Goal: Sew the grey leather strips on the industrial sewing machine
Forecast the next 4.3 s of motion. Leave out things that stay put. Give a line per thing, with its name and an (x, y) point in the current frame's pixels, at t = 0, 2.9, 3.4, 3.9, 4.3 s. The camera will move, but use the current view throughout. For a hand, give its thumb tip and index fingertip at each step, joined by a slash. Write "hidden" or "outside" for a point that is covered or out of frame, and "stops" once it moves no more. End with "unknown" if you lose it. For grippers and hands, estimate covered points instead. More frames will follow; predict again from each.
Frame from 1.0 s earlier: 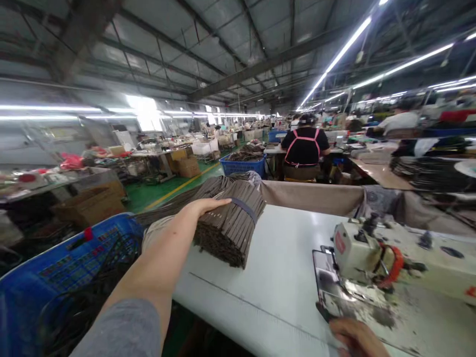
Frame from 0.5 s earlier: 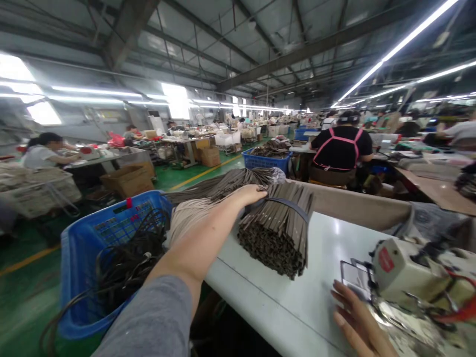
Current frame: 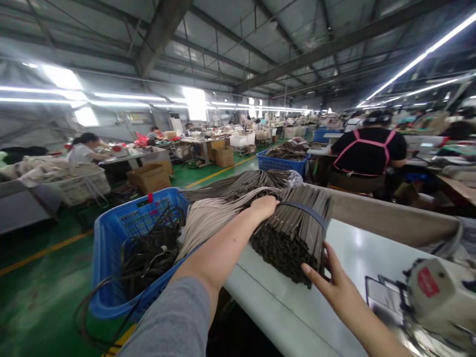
bundle of grey leather strips: (293, 232) (285, 237) (291, 234) stops
dark blue fabric tie: (305, 209) (277, 240) (292, 240) (291, 237) (296, 240)
left hand: (282, 203)/(276, 204) (282, 250)/(288, 252) (286, 253)/(281, 244) (262, 238)/(263, 242) (257, 237)/(253, 237)
right hand: (305, 261)/(320, 239) (331, 294)/(326, 274) (355, 295)/(356, 290) (324, 319)/(311, 307) (301, 284)/(295, 273)

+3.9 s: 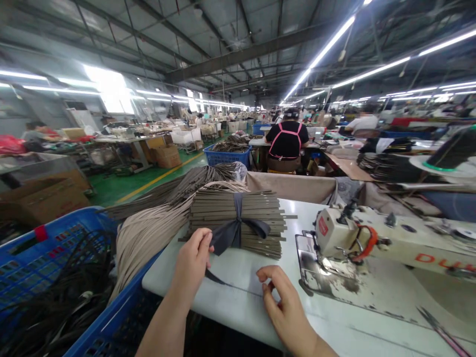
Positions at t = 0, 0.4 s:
left hand: (210, 234)/(212, 238) (197, 237)/(196, 238)
right hand: (269, 283)/(258, 279) (249, 263)/(244, 255)

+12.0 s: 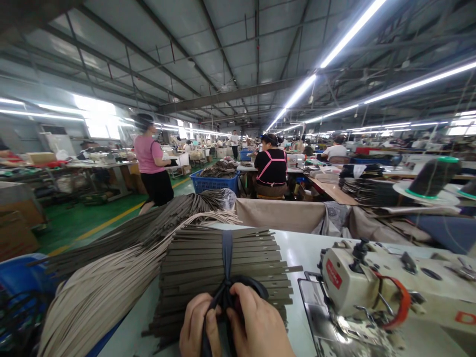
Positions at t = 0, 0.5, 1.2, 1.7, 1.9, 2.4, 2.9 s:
dark blue fabric tie: (227, 282) (227, 284) (226, 284) (227, 289) (226, 292) (222, 298) (221, 294)
left hand: (204, 310)/(212, 304) (213, 308)/(219, 301) (221, 295)/(218, 290) stops
right hand: (238, 309)/(230, 291) (237, 310)/(231, 317) (242, 311)/(235, 318) (225, 317)/(223, 337) (223, 326)/(219, 343) (215, 333)/(223, 353) outside

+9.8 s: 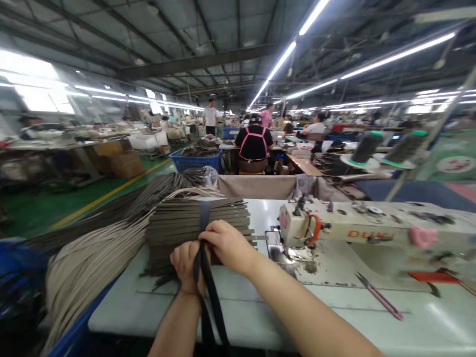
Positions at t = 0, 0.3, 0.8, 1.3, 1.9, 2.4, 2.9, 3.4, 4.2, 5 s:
bundle of grey leather strips: (199, 233) (195, 232) (193, 234) (190, 234) (192, 236) (195, 236) (196, 236) (198, 240) (200, 244) (200, 244)
dark blue fabric tie: (203, 241) (201, 244) (202, 243) (202, 241) (205, 242) (205, 239) (205, 247) (207, 242) (208, 257) (208, 284)
left hand: (201, 244)/(199, 247) (200, 244)/(200, 246) (197, 255)/(200, 246) (202, 263)/(205, 256) (201, 257)/(200, 247) (200, 255)/(202, 245) (201, 258)/(205, 249) (202, 258)/(205, 249) (210, 271)/(210, 279) (210, 305)/(212, 303)
right hand: (206, 243)/(197, 240) (207, 239)/(195, 240) (206, 238)/(198, 241) (216, 227)/(215, 230) (229, 232)/(230, 229) (232, 231)/(233, 224) (222, 267)/(225, 255) (234, 258)/(232, 254) (224, 276)/(226, 280) (228, 305)/(224, 299)

